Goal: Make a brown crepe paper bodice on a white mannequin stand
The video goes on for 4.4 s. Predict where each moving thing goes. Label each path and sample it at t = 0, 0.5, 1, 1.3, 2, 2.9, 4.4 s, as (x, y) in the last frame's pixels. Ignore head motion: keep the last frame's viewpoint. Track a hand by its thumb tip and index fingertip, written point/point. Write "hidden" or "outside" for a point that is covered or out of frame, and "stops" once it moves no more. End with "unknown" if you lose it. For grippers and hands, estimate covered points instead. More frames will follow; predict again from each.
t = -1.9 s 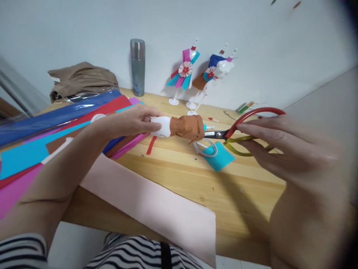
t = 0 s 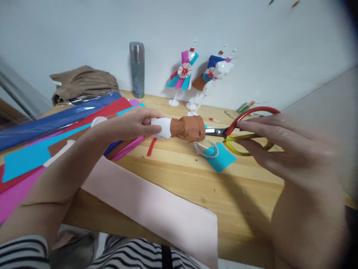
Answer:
white mannequin stand with brown crepe bodice: (173, 128) (172, 127) (172, 127) (173, 126) (175, 122) (178, 118) (169, 110)
scissors with red and yellow handles: (233, 134) (232, 134) (237, 131) (242, 129) (250, 127) (187, 160) (185, 160)
left hand: (161, 130)/(164, 126) (160, 130)/(165, 125) (160, 130)/(165, 124) (159, 128)/(161, 123) (161, 127)/(160, 119) (158, 121)/(156, 124) (171, 125)/(171, 114)
right hand: (240, 135)/(233, 124) (240, 136)/(233, 125) (242, 133)/(237, 123) (246, 132)/(245, 121) (252, 130)/(257, 116) (193, 157)/(184, 159) (194, 141)/(194, 138)

